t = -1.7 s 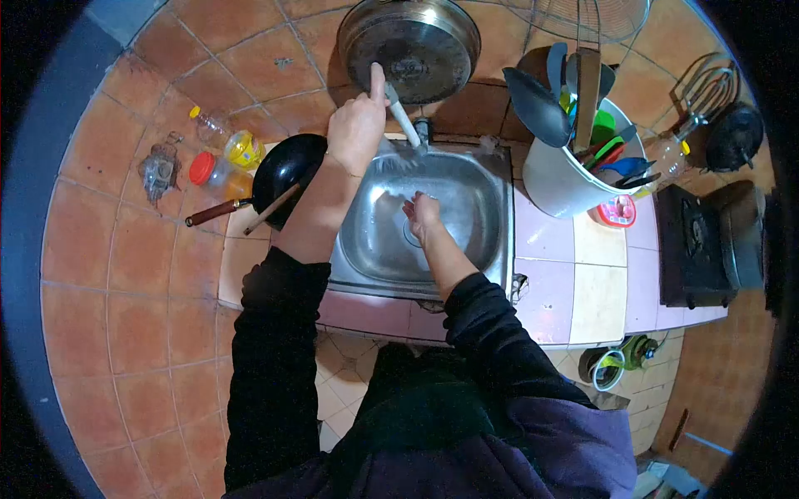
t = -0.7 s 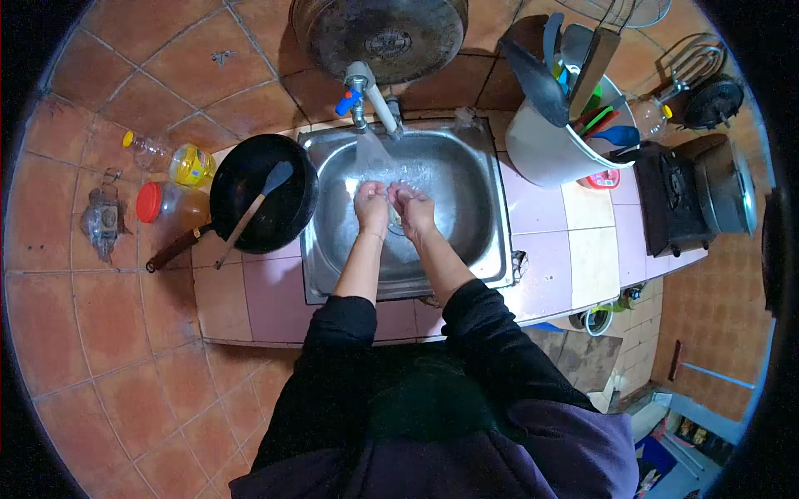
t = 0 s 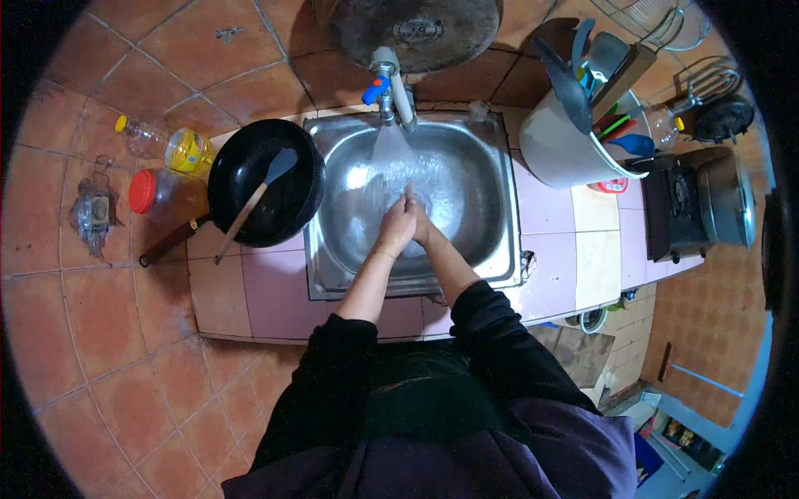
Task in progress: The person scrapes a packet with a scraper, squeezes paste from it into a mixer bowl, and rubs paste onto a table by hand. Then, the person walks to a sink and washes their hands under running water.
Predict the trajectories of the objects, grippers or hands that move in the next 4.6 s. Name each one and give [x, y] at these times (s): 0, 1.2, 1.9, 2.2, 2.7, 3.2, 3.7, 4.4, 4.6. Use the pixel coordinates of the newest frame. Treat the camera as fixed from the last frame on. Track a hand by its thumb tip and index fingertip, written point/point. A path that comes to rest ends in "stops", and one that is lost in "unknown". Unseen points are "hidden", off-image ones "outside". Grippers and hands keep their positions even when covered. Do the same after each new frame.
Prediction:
left hand: [412, 196]/[408, 198] [390, 192]/[399, 186] [383, 218]/[385, 189] [383, 224]/[385, 198] [382, 208]/[376, 188] [380, 196]/[379, 187] [383, 193]/[384, 190] [372, 194]/[373, 196] [367, 196]/[370, 196]
right hand: [386, 207]/[404, 179] [386, 225]/[386, 196] [379, 191]/[373, 189] [379, 191]/[370, 192] [386, 194]/[388, 211] [390, 205]/[396, 190] [399, 206]/[395, 206] [394, 204]/[389, 205] [392, 208]/[386, 201]

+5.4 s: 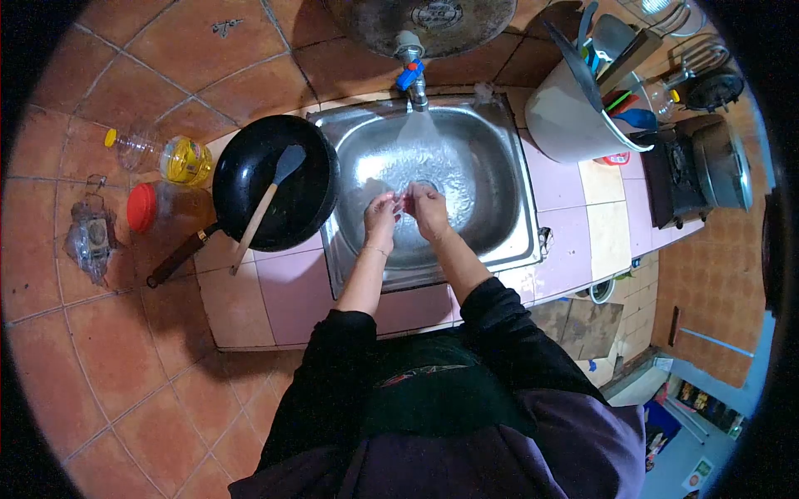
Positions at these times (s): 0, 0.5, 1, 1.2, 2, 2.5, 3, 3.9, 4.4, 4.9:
left hand: [391, 201]/[395, 193] [383, 188]/[400, 189] [399, 176]/[414, 174] [409, 175]/[412, 167] [390, 142]/[386, 129] [413, 72]/[429, 65] [442, 114]/[423, 100] [599, 354]/[604, 347] [603, 339]/[600, 331] [634, 348]/[632, 339]
right hand: [411, 188]/[404, 187] [404, 188]/[395, 188] [415, 175]/[405, 180] [416, 178]/[412, 180] [416, 164]/[408, 177] [429, 196]/[431, 194] [514, 234]/[521, 224] [577, 414]/[587, 410] [597, 404]/[596, 406] [584, 419]/[577, 419]

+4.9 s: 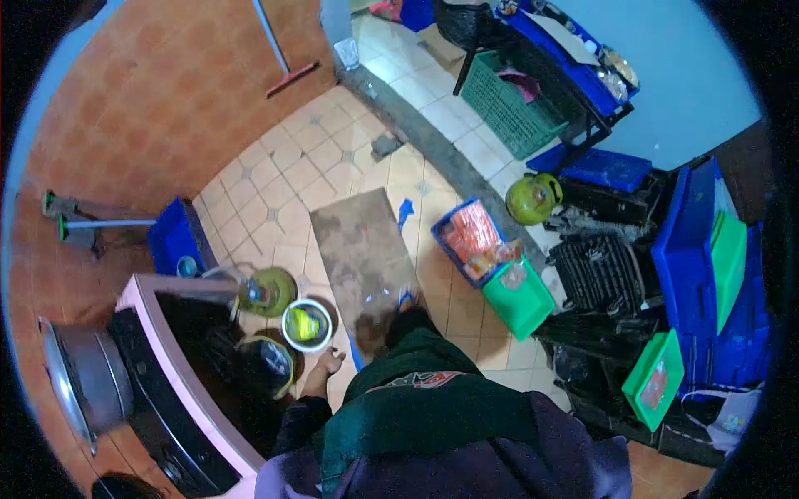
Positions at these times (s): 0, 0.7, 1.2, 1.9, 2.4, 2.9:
left hand: [345, 352]/[335, 348] [344, 183]/[342, 189] [366, 83]/[362, 88] outside outside outside
right hand: [481, 368]/[484, 366] [426, 131]/[424, 130] [433, 71]/[436, 71] outside outside outside

